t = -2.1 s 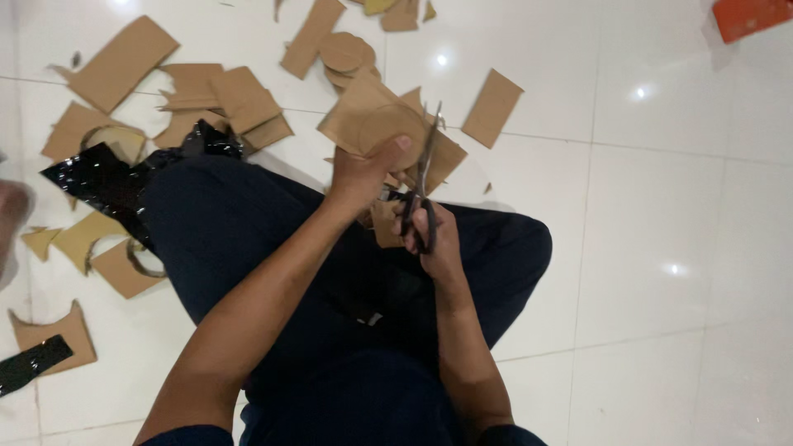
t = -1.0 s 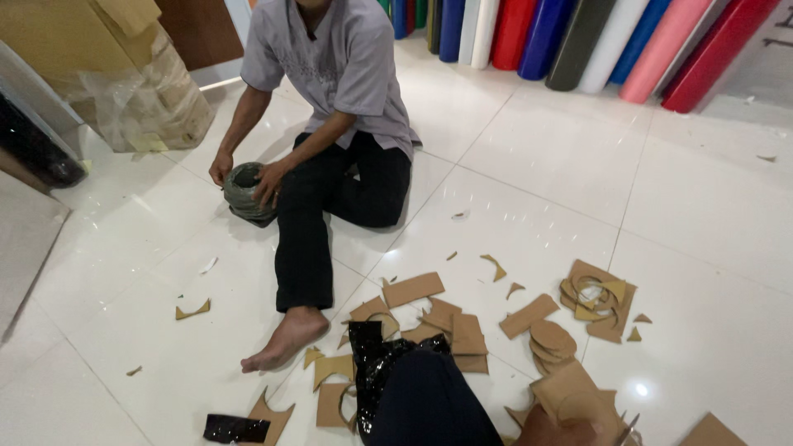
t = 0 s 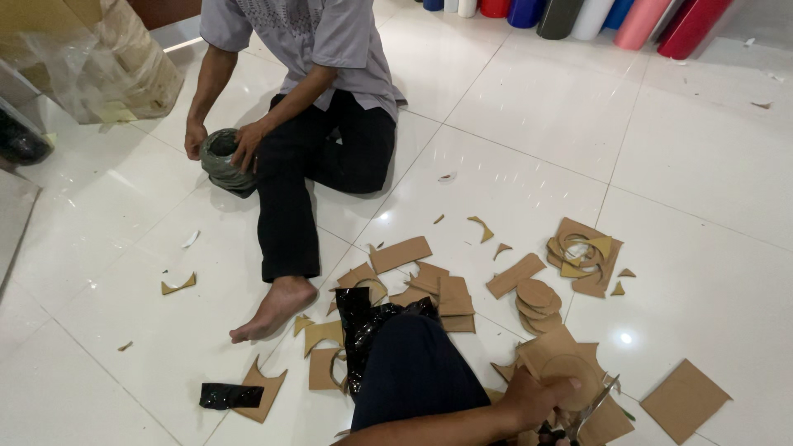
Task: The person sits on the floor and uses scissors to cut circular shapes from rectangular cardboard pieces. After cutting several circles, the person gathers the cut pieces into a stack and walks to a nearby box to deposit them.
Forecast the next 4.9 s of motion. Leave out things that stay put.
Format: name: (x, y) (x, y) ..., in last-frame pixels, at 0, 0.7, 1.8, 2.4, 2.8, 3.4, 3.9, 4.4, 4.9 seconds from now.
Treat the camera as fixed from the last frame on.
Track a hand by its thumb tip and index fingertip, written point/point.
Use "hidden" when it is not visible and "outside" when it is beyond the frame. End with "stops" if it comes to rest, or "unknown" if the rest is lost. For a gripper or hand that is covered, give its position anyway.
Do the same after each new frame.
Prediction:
left hand: (574, 385)/(571, 389) (582, 388)/(577, 380) (580, 387)/(576, 381) (577, 377)/(572, 367) (577, 373)/(574, 377) (584, 375)/(578, 362) (582, 372)/(576, 366) (576, 377)/(573, 372) (585, 388)/(583, 378)
right hand: (570, 419)/(552, 415) (555, 426)/(538, 421) (562, 440)/(545, 436) outside/(561, 445) (571, 431)/(556, 434) (583, 442)/(561, 433) (581, 436)/(563, 409) (557, 433)/(554, 445) (570, 442)/outside

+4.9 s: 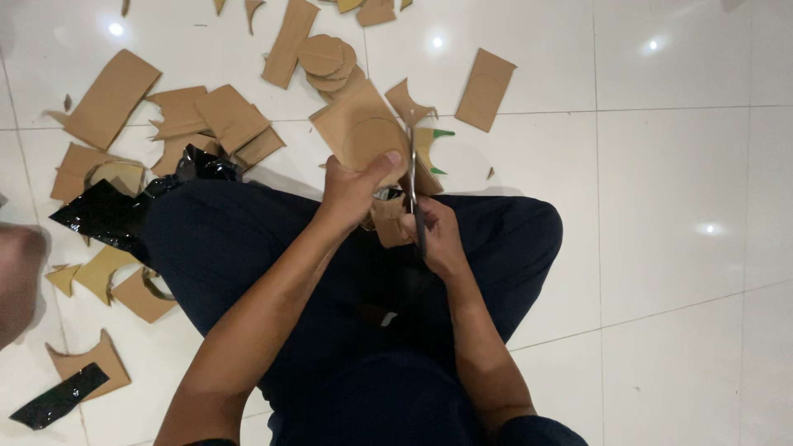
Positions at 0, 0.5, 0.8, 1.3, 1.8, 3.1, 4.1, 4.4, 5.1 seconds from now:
black-handled scissors: (413, 192) (421, 188) (446, 163) (467, 155) (472, 158) (417, 202) (416, 195) (423, 197) (415, 196)
cardboard piece cut into a disc: (368, 139) (383, 143) (359, 128) (372, 124) (357, 120) (381, 134) (392, 142) (398, 144) (390, 157)
left hand: (396, 157)/(392, 145) (393, 145)/(393, 137) (374, 144)/(372, 125) (370, 136)/(374, 132) (353, 128)/(361, 126) (388, 136)/(385, 128) (407, 152)/(403, 142) (411, 159)/(408, 148) (417, 163)/(416, 186)
right hand: (403, 217)/(403, 219) (419, 202)/(412, 210) (438, 193)/(434, 200) (451, 181)/(460, 194) (454, 178)/(462, 191) (407, 225)/(403, 220) (400, 216)/(397, 220) (406, 221)/(401, 220) (403, 219)/(392, 219)

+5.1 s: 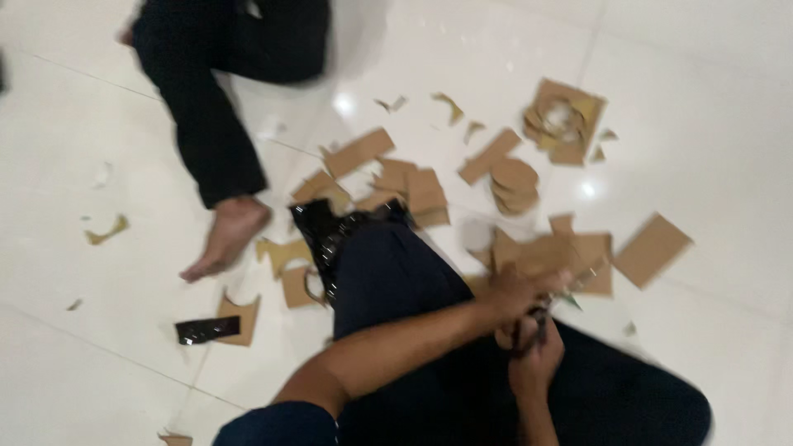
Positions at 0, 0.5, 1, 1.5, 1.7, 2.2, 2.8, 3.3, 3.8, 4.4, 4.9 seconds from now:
black-handled scissors: (551, 307) (564, 307) (570, 310) (562, 313) (565, 312) (559, 309) (543, 294) (545, 303) (546, 306) (564, 312) (559, 298)
cardboard piece cut into a disc: (543, 264) (559, 258) (559, 260) (550, 264) (555, 264) (546, 266) (532, 259) (537, 264) (538, 268) (546, 260) (544, 259)
left hand: (568, 280)/(554, 299) (577, 277)/(576, 270) (576, 280)/(567, 274) (572, 272)/(565, 265) (576, 274)/(569, 267) (561, 264)/(557, 260) (545, 257)/(538, 258) (549, 260)/(548, 265) (548, 262)/(547, 272) (564, 268)/(564, 259) (556, 270)/(550, 269)
right hand: (532, 322)/(518, 317) (553, 326)/(533, 323) (554, 326)/(535, 331) (549, 330)/(531, 331) (546, 326)/(530, 330) (539, 319)/(523, 327) (528, 311)/(511, 316) (530, 313)/(513, 319) (530, 313)/(512, 321) (552, 332)/(533, 327) (551, 323)/(530, 327)

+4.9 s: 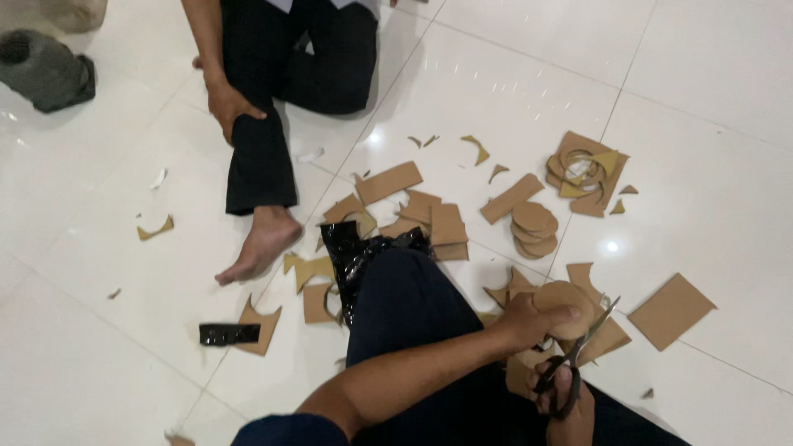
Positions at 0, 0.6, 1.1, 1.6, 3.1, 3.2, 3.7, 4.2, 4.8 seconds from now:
black-handled scissors: (575, 352) (569, 360) (571, 371) (576, 363) (580, 382) (581, 375) (588, 376) (597, 380) (588, 381)
cardboard piece cut into a disc: (563, 310) (561, 316) (559, 320) (557, 314) (556, 333) (555, 329) (561, 326) (555, 333) (556, 342)
left hand: (574, 321)/(567, 321) (576, 322)/(570, 319) (577, 328)/(567, 315) (587, 324)/(583, 318) (587, 343)/(575, 319) (590, 342)/(573, 313) (582, 346)/(569, 326) (578, 345)/(581, 338) (582, 355)/(580, 346)
right hand: (566, 375)/(544, 378) (555, 372)/(536, 372) (557, 381)/(537, 378) (558, 375)/(542, 382) (567, 399)/(555, 412) (567, 396)/(555, 409) (576, 389)/(563, 407) (601, 420)/(560, 398) (580, 405)/(579, 426)

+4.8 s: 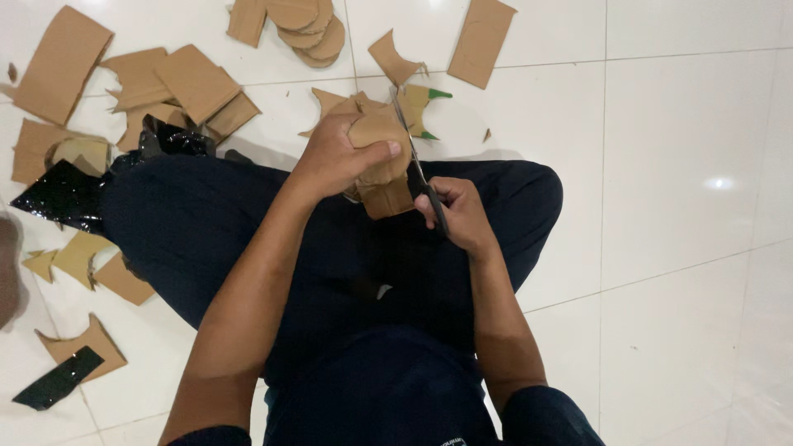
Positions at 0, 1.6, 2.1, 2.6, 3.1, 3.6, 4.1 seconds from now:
black-handled scissors: (418, 171) (511, 120) (527, 112) (529, 116) (457, 164) (401, 178) (406, 174)
cardboard piece cut into a disc: (378, 146) outside stops
cardboard rectangle with a drawn circle: (481, 41) (481, 41) (494, 44) (444, 38) (339, 84) (368, 91) (375, 94)
left hand: (396, 151)/(393, 141) (401, 75)/(388, 47) (495, 76)/(486, 32) (448, 9)/(445, 3) (341, 103)/(337, 91) (360, 112)/(357, 100) (365, 119)/(361, 107)
right hand: (418, 201)/(428, 216) (490, 133)/(483, 144) (509, 121)/(493, 130) (519, 122)/(495, 130) (439, 187)/(440, 200) (389, 207)/(389, 201) (384, 200)/(400, 215)

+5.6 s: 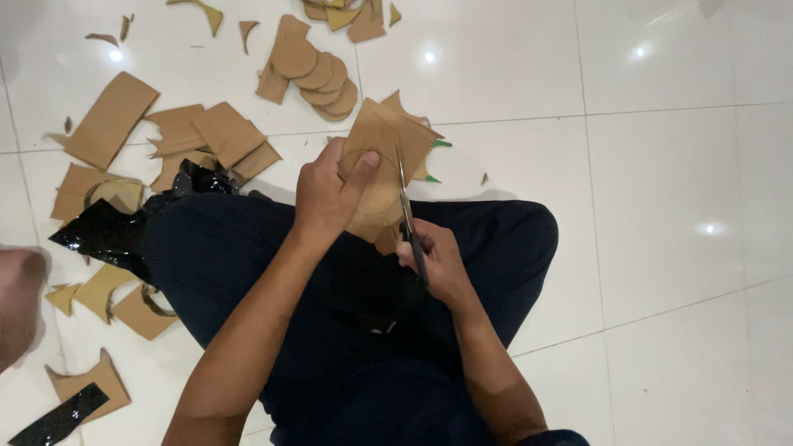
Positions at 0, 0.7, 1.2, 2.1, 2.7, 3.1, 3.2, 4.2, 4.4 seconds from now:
black-handled scissors: (406, 213) (405, 223) (422, 222) (390, 190) (409, 189) (408, 194) (392, 205) (401, 199) (407, 202)
cardboard rectangle with a drawn circle: (382, 171) (384, 183) (404, 179) (367, 150) (375, 152) (377, 155) (363, 166) (360, 171) (362, 185)
left hand: (373, 156)/(360, 143) (385, 167)/(359, 167) (363, 154)/(364, 144) (368, 174)/(359, 168) (380, 174)/(376, 162) (379, 173)/(374, 163) (382, 174)/(369, 162) (387, 177)/(371, 154) (385, 187)/(379, 168)
right hand: (394, 242)/(402, 253) (393, 249)/(406, 265) (406, 239)/(400, 250) (397, 218)/(375, 227) (412, 216)/(391, 223) (396, 219)/(395, 235) (377, 228)/(383, 243) (411, 215)/(383, 230) (419, 213)/(385, 231)

